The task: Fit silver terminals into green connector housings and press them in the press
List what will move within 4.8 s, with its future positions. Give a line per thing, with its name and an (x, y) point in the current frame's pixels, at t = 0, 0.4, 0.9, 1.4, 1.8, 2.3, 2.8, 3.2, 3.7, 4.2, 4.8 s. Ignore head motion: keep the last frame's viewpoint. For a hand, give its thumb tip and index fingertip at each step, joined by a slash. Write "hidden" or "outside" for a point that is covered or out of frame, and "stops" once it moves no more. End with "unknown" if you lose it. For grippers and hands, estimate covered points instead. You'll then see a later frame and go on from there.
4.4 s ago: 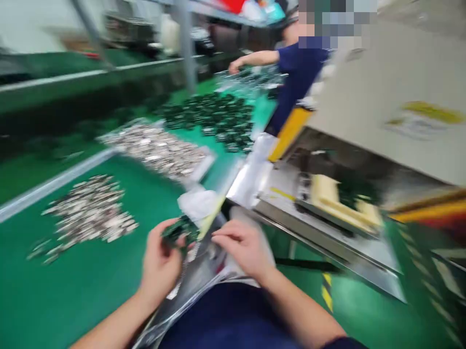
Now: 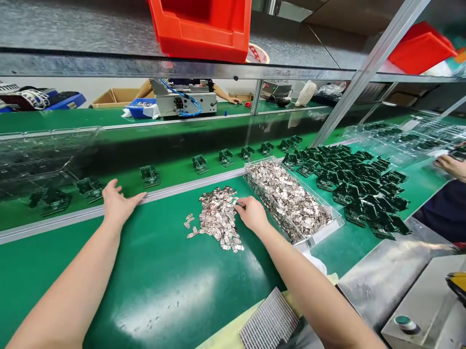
green connector housing: (149, 175) (149, 175) (131, 177) (245, 258) (279, 299) (274, 300) (278, 313) (282, 321) (298, 319) (293, 300) (295, 300)
small silver terminal: hidden hidden hidden (269, 272) (284, 303) hidden hidden hidden hidden hidden hidden
right hand: (239, 205)/(236, 205) (239, 208)/(238, 208) (242, 215)/(240, 211) (273, 270)/(273, 269) (288, 309)/(284, 312) (282, 303)/(281, 305) (283, 315)/(287, 314) (282, 323)/(290, 326) (321, 344)/(313, 339) (288, 340)/outside (276, 343)/outside

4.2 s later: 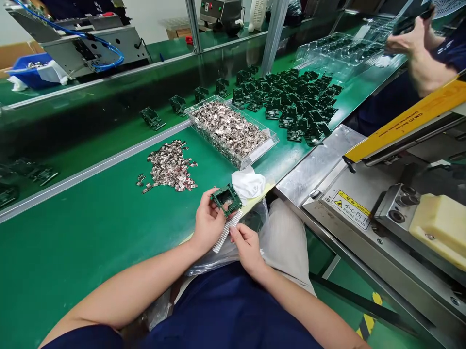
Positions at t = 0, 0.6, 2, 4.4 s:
green connector housing: outside outside outside (127, 123)
green connector housing: (226, 200) (228, 200) (289, 233) hidden
left hand: (231, 202)/(220, 193) (233, 202)/(223, 192) (278, 232)/(287, 209) (138, 124)/(118, 117)
right hand: (231, 226)/(232, 242) (231, 234)/(234, 247) (298, 261)/(310, 219) (241, 197)/(238, 191)

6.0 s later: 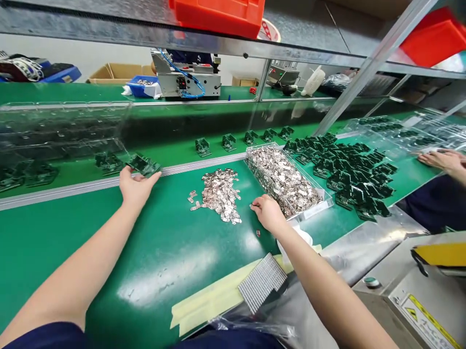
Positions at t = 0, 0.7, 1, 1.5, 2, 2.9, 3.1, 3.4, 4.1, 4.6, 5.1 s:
green connector housing: (143, 166) (235, 227) (241, 233) (251, 250) (252, 254) (263, 275) (278, 287) (299, 301) (288, 266) (285, 264) (287, 268)
small silver terminal: hidden hidden (263, 238) (255, 255) hidden hidden hidden hidden hidden hidden hidden
left hand: (158, 175)/(137, 168) (246, 243)/(229, 223) (248, 249)/(232, 230) (251, 264)/(245, 236) (248, 257)/(246, 238) (258, 270)/(255, 252) (269, 280)/(268, 264) (286, 294)/(282, 274) (287, 270)/(274, 247) (280, 266)/(276, 248) (276, 270)/(278, 248)
right hand: (253, 207)/(252, 206) (258, 213)/(253, 209) (268, 242)/(264, 239) (256, 255)/(255, 261) (255, 255)/(254, 262) (266, 272)/(268, 275) (279, 286)/(281, 290) (297, 296)/(298, 303) (276, 287)/(266, 299) (279, 296)/(277, 304) (284, 271)/(282, 274)

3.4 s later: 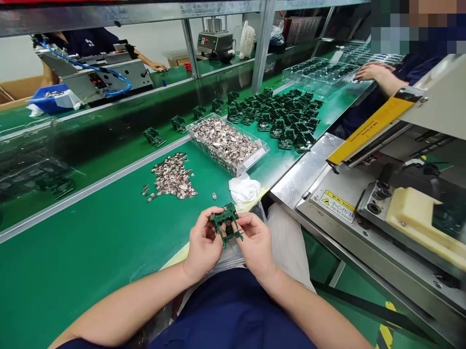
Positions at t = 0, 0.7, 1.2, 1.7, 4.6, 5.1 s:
green connector housing: (227, 223) (227, 206) (227, 207) (229, 209) hidden hidden
left hand: (227, 225)/(222, 213) (230, 209)/(223, 199) (227, 210)/(224, 199) (225, 214)/(223, 198) unknown
right hand: (231, 222)/(235, 227) (232, 227)/(230, 239) (238, 233)/(238, 239) (229, 211)/(228, 214) (226, 194)/(222, 194) (209, 187)/(210, 190)

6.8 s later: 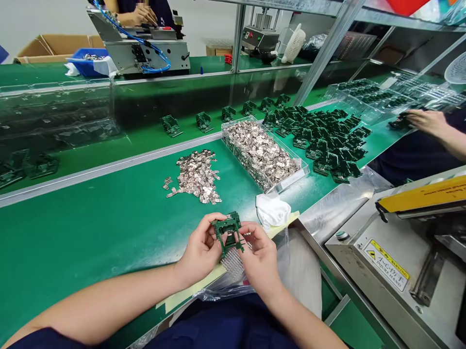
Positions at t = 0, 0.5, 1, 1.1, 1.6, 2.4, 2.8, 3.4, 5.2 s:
green connector housing: hidden hidden hidden hidden hidden outside outside outside (212, 139)
green connector housing: (229, 233) (232, 239) (258, 225) (264, 225) (265, 225) (269, 231) (270, 234) outside hidden
left hand: (229, 235)/(226, 220) (235, 239)/(230, 226) (262, 231)/(249, 216) (267, 231)/(255, 215) (266, 230)/(257, 215) (264, 236)/(264, 218) (269, 239)/(264, 219) outside (216, 145)/(207, 130)
right hand: (236, 234)/(236, 236) (236, 240)/(242, 243) (260, 256)/(256, 263) (256, 254)/(253, 263) (252, 265)/(256, 278) (270, 234)/(267, 237) (278, 236)/(275, 239) unknown

